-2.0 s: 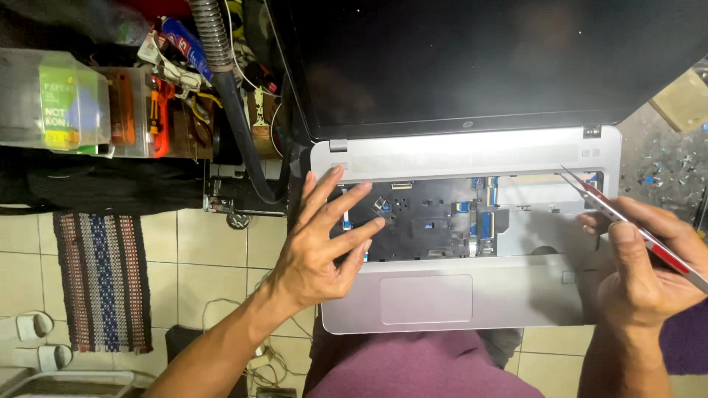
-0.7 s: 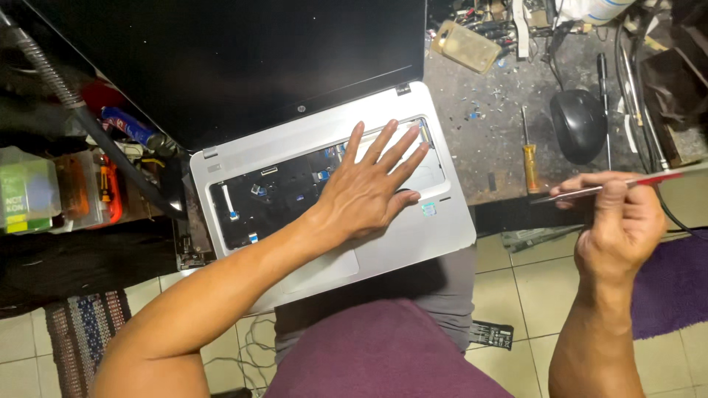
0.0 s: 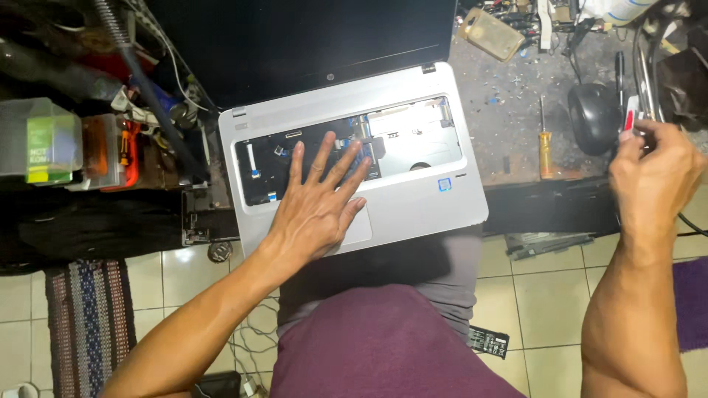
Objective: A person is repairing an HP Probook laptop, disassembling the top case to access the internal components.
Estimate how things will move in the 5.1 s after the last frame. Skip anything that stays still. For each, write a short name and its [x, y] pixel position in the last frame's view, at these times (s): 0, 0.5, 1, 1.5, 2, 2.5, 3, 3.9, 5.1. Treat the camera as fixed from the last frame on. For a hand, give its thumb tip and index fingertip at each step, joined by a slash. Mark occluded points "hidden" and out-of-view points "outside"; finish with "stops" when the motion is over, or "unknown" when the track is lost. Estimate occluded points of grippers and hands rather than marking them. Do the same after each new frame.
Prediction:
silver HP laptop: [338, 119] [338, 119] [344, 123] [348, 124] [345, 122] [341, 142] [360, 252] [346, 224] [340, 149]
red-handled tweezers: [629, 122] [626, 140] [622, 157] stops
left hand: [365, 200]/[371, 157] [271, 189]/[253, 142] [223, 108]/[212, 101] [229, 120]/[216, 105] [220, 115]/[209, 99] [198, 130]/[174, 113] [220, 284]/[231, 263] [216, 247]/[223, 231] [229, 220]/[211, 212]

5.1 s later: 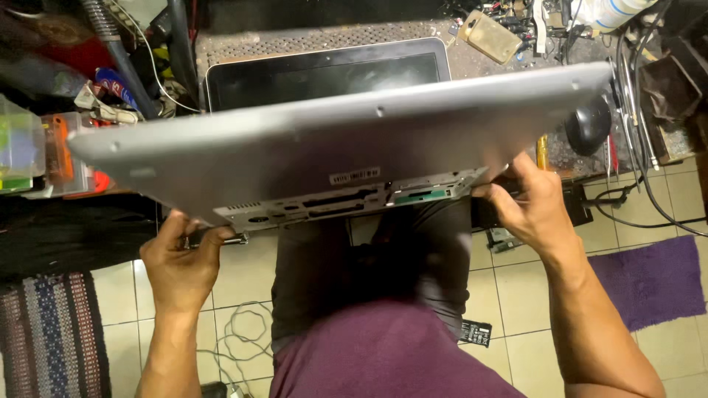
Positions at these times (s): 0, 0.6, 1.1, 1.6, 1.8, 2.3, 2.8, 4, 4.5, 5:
silver HP laptop: [348, 149] [331, 118] [336, 129] [334, 132] [334, 133] [334, 133] [342, 115] [355, 85] [335, 100] [337, 129]
left hand: [231, 227]/[210, 219] [235, 194]/[197, 160] [238, 186]/[207, 158] [231, 188]/[209, 163] [219, 221]/[205, 190] [216, 227]/[229, 205] [189, 229]/[184, 188] [183, 159]/[146, 150] [193, 175]/[163, 159] [218, 238]/[238, 209]
right hand: [479, 187]/[490, 172] [462, 162]/[470, 132] [451, 159]/[463, 125] [455, 160]/[464, 134] [469, 180]/[476, 151] [464, 197]/[467, 170] [508, 141]/[514, 113] [522, 88]/[529, 64] [437, 129]/[442, 103] [389, 186]/[369, 182]

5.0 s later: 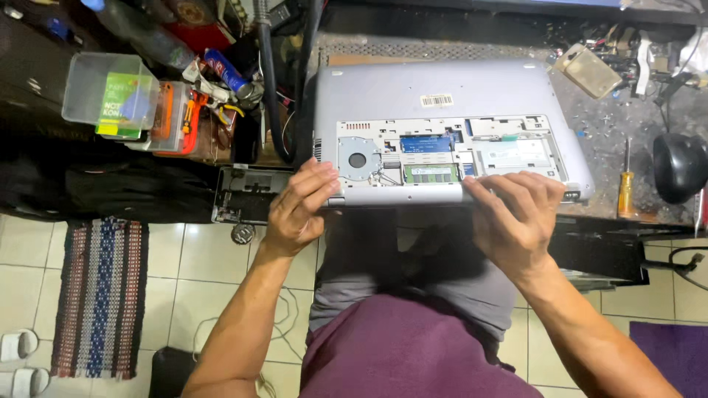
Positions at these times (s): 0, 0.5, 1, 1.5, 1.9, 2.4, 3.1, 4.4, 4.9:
left hand: [319, 206]/[342, 184] [336, 200]/[356, 190] [397, 188]/[410, 170] [381, 191]/[415, 162] [378, 196]/[419, 158] [387, 191]/[411, 148] [373, 203]/[390, 202] [372, 206]/[394, 165] [386, 189]/[391, 190]
right hand: [480, 191]/[465, 184] [468, 198]/[458, 188] [430, 211]/[427, 198] [412, 208]/[404, 195] [414, 208]/[405, 194] [423, 205]/[400, 193] [425, 208]/[402, 194] [403, 208]/[391, 193] [402, 206]/[392, 196]

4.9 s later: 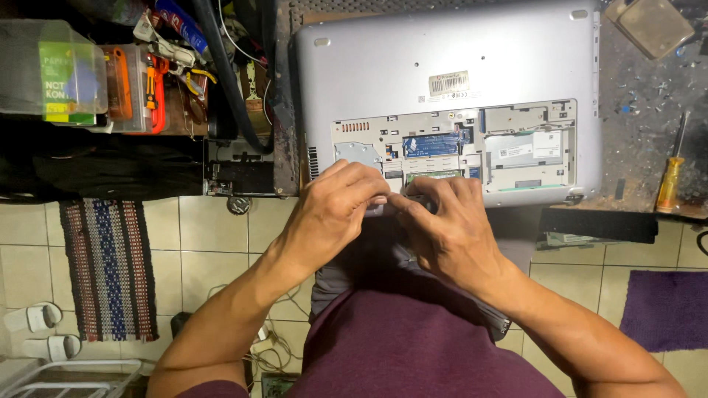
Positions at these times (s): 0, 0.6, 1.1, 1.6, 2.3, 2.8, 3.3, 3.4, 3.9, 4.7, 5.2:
silver HP laptop: [448, 107] [448, 107] [448, 107] [448, 107] [448, 107] [448, 107] [448, 107] [448, 107] [460, 105] [440, 119] [433, 121]
beige phone case: [649, 22] [649, 22] [649, 22] [649, 22] [642, 14] [671, 43] [673, 65] stops
left hand: [387, 194]/[393, 195] [390, 197]/[394, 192] [388, 196]/[388, 195] [382, 191]/[386, 189] [352, 202]/[348, 179] [359, 184]/[356, 164] [340, 148]/[316, 100] [342, 147]/[319, 100] [339, 136]/[319, 87] [326, 135]/[305, 89] [327, 141]/[311, 101]
right hand: [406, 213]/[394, 202] [418, 228]/[406, 221] [475, 248]/[463, 243] [687, 162]/[690, 150] [659, 41]/[695, 6] outside [678, 105]/[695, 77] [610, 145]/[623, 118] [598, 157]/[601, 145] [585, 167]/[594, 145] outside

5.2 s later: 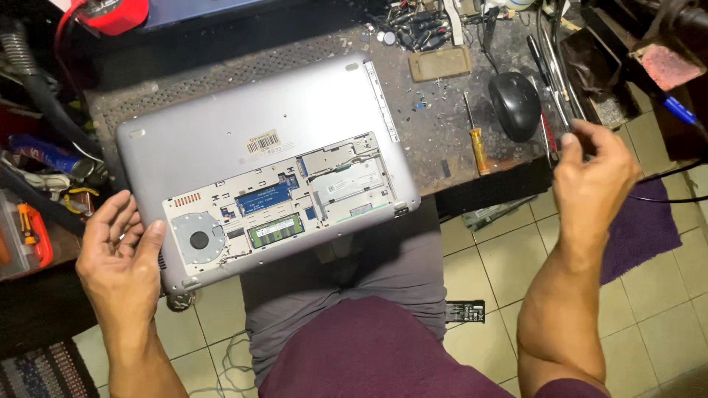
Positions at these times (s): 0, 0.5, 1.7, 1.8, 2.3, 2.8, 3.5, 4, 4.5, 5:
long black-handled screwdriver: [552, 94] [552, 94] [548, 94] [544, 93] [515, 122] [503, 155] [463, 192] [450, 194] [431, 183] [420, 184]
left hand: [157, 224]/[123, 195] [162, 227]/[128, 196] [177, 214]/[147, 189] [206, 207]/[183, 183] [373, 176]/[373, 159] [366, 178]/[365, 170] [335, 180]/[333, 159] [353, 189]/[352, 174] [397, 199]/[402, 191] [367, 207]/[400, 190]
right hand: [564, 140]/[570, 123] [574, 154]/[579, 149] [464, 105]/[466, 106] [462, 104]/[465, 106] [428, 145]/[431, 144] [391, 166]/[400, 168] [376, 194]/[372, 195] [371, 195]/[368, 198] [388, 194]/[386, 192] [374, 205]/[386, 159]

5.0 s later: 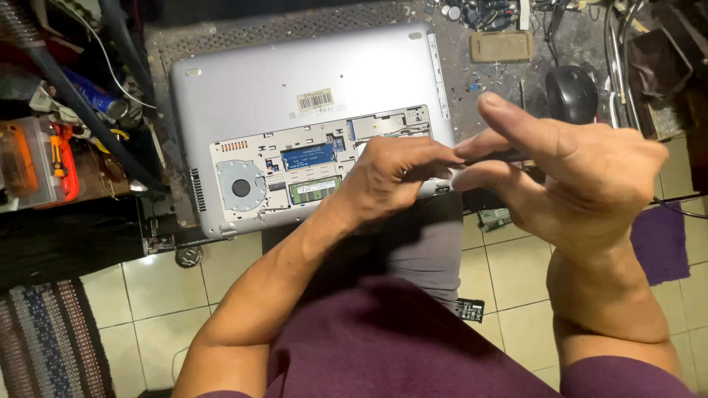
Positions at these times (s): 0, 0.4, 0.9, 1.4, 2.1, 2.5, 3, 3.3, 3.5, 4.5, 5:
long black-handled screwdriver: [487, 158] [482, 160] [470, 160] [468, 167] [468, 167] [471, 168] [475, 157] [513, 152] [548, 144] [552, 132] [619, 128]
left hand: [423, 177]/[465, 161] [428, 168]/[459, 163] [420, 170]/[452, 164] [429, 170]/[453, 170] [429, 168]/[453, 169] [426, 169]/[452, 168] [419, 163]/[447, 139] [403, 154]/[415, 130] [390, 156]/[398, 145] [438, 167]/[433, 151] [437, 144]/[440, 142]
right hand: [454, 165]/[487, 114] [481, 140]/[497, 115] [508, 149]/[487, 121] [502, 151]/[484, 143] [484, 175]/[486, 142] [503, 162]/[488, 140] [442, 163]/[443, 149] [442, 155]/[434, 156] [462, 150]/[455, 149] [518, 135]/[511, 132] [565, 113]/[564, 114]

